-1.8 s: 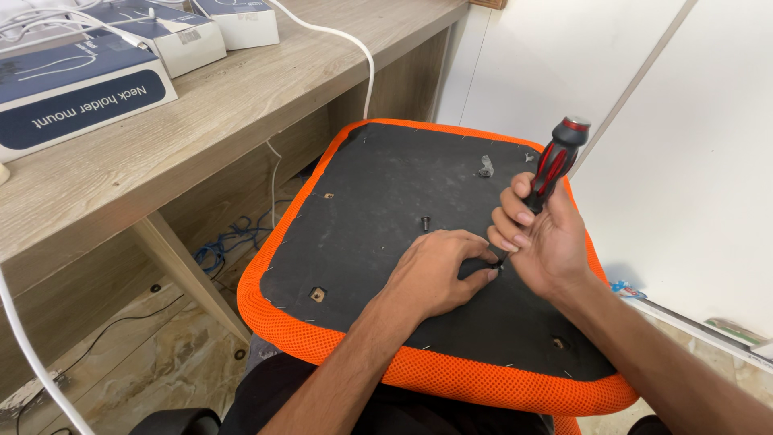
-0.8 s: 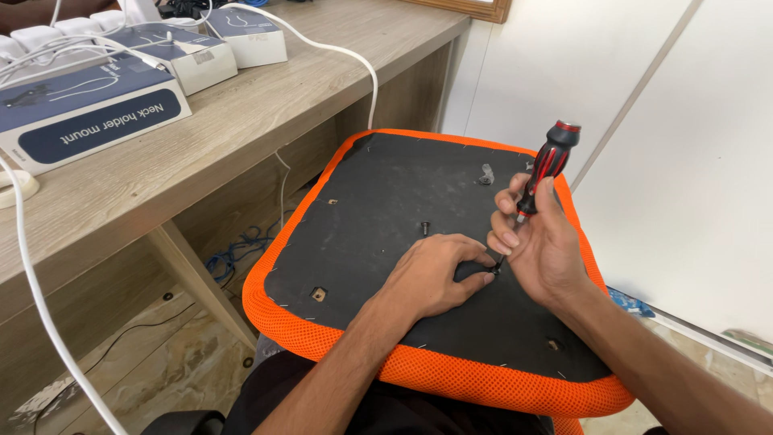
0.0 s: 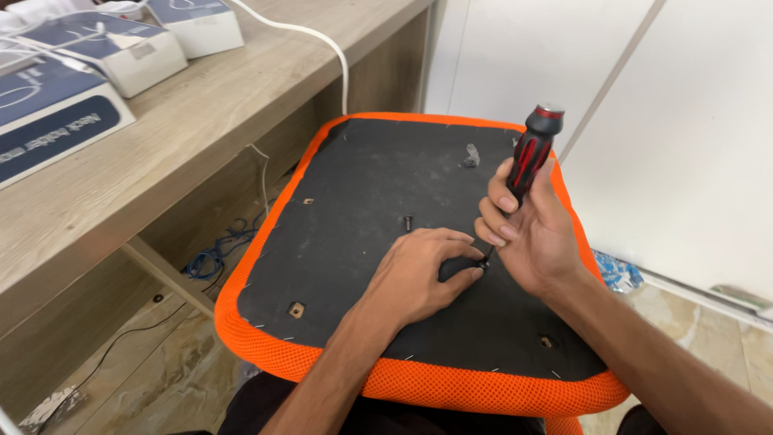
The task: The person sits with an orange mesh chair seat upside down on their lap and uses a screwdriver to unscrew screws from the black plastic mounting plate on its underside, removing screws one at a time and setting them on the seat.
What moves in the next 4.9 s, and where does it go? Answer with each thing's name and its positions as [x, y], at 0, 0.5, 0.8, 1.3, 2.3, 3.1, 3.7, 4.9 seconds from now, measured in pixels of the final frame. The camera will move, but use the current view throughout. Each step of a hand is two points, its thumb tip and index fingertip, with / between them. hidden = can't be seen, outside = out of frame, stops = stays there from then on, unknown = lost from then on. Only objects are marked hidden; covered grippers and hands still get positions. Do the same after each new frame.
red and black screwdriver: [522, 178] [534, 177] [542, 178] [539, 195] [537, 190] [530, 187] [529, 186] [535, 188]
left hand: [478, 277]/[478, 257] [483, 284]/[480, 258] [487, 285]/[485, 264] [480, 291]/[479, 271] stops
right hand: [554, 156]/[503, 173] [567, 156]/[511, 177] [578, 162]/[520, 177] [570, 181]/[524, 195] [569, 173]/[520, 189] [563, 171]/[515, 189] [559, 177]/[517, 185] [566, 171]/[515, 186]

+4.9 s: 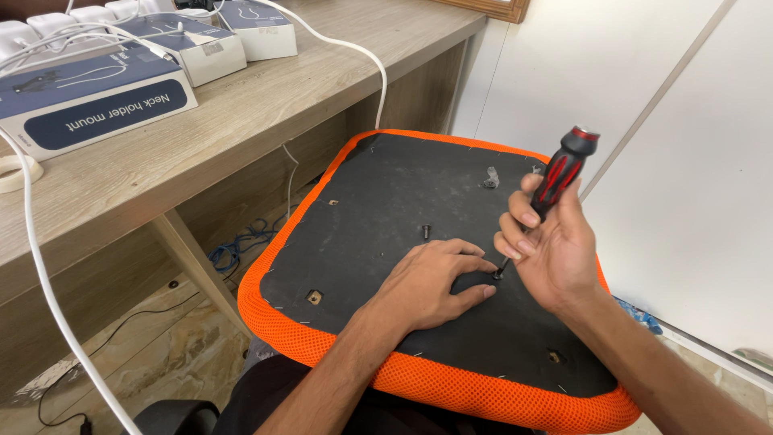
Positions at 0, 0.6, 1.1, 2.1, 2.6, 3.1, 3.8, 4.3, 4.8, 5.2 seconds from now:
right hand: [582, 176]/[528, 190] [577, 174]/[530, 195] [574, 180]/[529, 184] [572, 176]/[527, 187] [579, 180]/[530, 188] [566, 176]/[523, 185] [578, 169]/[538, 203] [577, 181]/[534, 189] [586, 182]/[535, 191] [579, 182]/[538, 189]

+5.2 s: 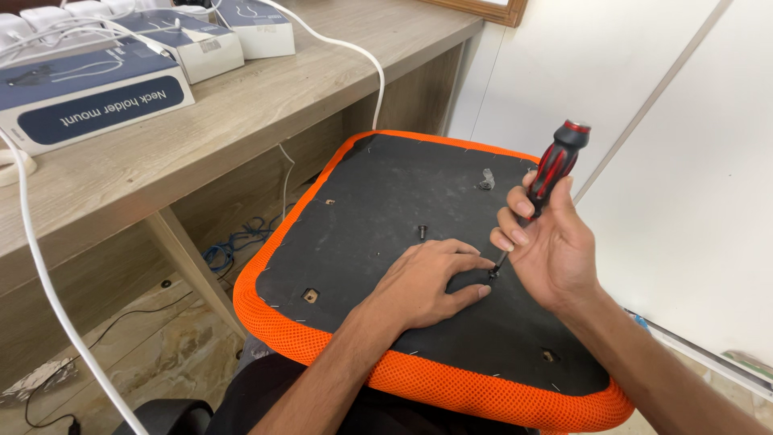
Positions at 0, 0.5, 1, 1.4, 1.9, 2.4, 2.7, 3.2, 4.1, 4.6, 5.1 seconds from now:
red and black screwdriver: [542, 187] [551, 194] [535, 186] [547, 191] [566, 195] [563, 191] [567, 195] [561, 202] [571, 202] [568, 201] [575, 208]
left hand: [486, 295]/[488, 270] [486, 294]/[487, 271] [486, 297]/[488, 273] [487, 297]/[491, 270] [486, 297]/[490, 271] [488, 296]/[492, 271] [487, 294]/[491, 271] [488, 295]/[492, 272] [486, 295]/[492, 273] [490, 297]/[496, 274] [504, 305]/[507, 273]
right hand: [573, 183]/[532, 190] [580, 171]/[532, 194] [562, 182]/[525, 187] [579, 176]/[531, 194] [548, 175]/[533, 176] [557, 178]/[611, 123] [573, 180]/[602, 123] [564, 185]/[586, 139] [654, 168]/[579, 181] [637, 171]/[572, 183] [663, 173]/[578, 193]

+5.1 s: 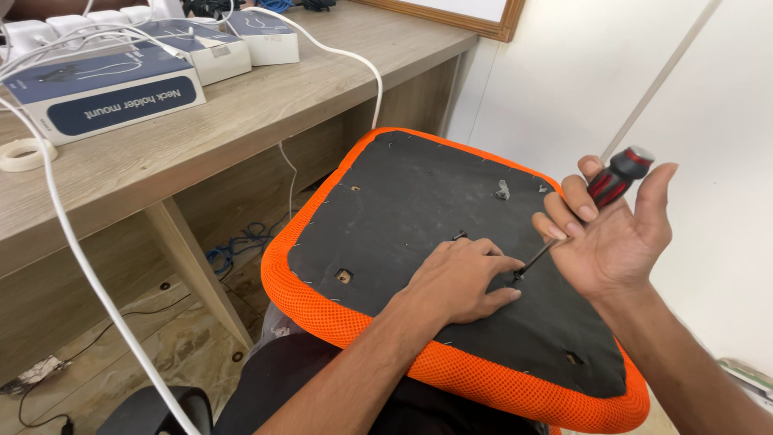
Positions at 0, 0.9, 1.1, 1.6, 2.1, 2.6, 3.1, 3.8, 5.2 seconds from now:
red and black screwdriver: [592, 202] [554, 180] [535, 182] [553, 182] [564, 183] [553, 180] [557, 185] [556, 182] [564, 183]
left hand: [517, 297]/[520, 266] [505, 291]/[506, 264] [502, 291]/[502, 265] [502, 291]/[502, 266] [501, 292]/[499, 273] [501, 291]/[499, 273] [502, 292]/[504, 265] [500, 290]/[502, 266] [518, 284]/[506, 265]
right hand: [679, 169]/[595, 187] [590, 166]/[541, 174] [539, 194]/[536, 177] [583, 178]/[537, 178] [590, 169]/[543, 187] [584, 174]/[539, 184] [583, 169]/[537, 189] [604, 177]/[539, 186] [589, 161]/[548, 194]

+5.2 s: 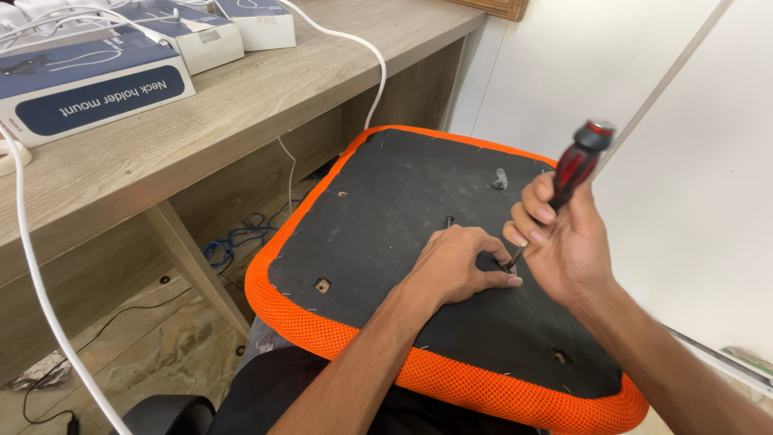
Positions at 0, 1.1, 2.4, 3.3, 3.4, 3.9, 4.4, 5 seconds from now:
right hand: [589, 161]/[547, 195] [595, 176]/[542, 192] [587, 176]/[546, 184] [603, 172]/[547, 179] [592, 168]/[545, 176] [598, 167]/[547, 184] [598, 160]/[547, 196] [606, 165]/[554, 181]

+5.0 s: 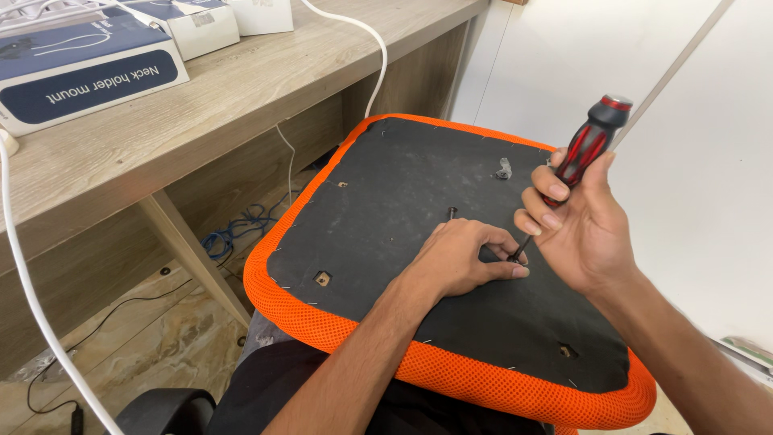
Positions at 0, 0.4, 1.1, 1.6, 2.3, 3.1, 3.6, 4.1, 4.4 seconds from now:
right hand: [616, 153]/[561, 170] [616, 142]/[565, 174] [601, 149]/[561, 182] [609, 151]/[562, 180] [609, 146]/[565, 180] [609, 155]/[558, 170] [605, 155]/[552, 171] [606, 160]/[563, 172] [615, 158]/[563, 173]

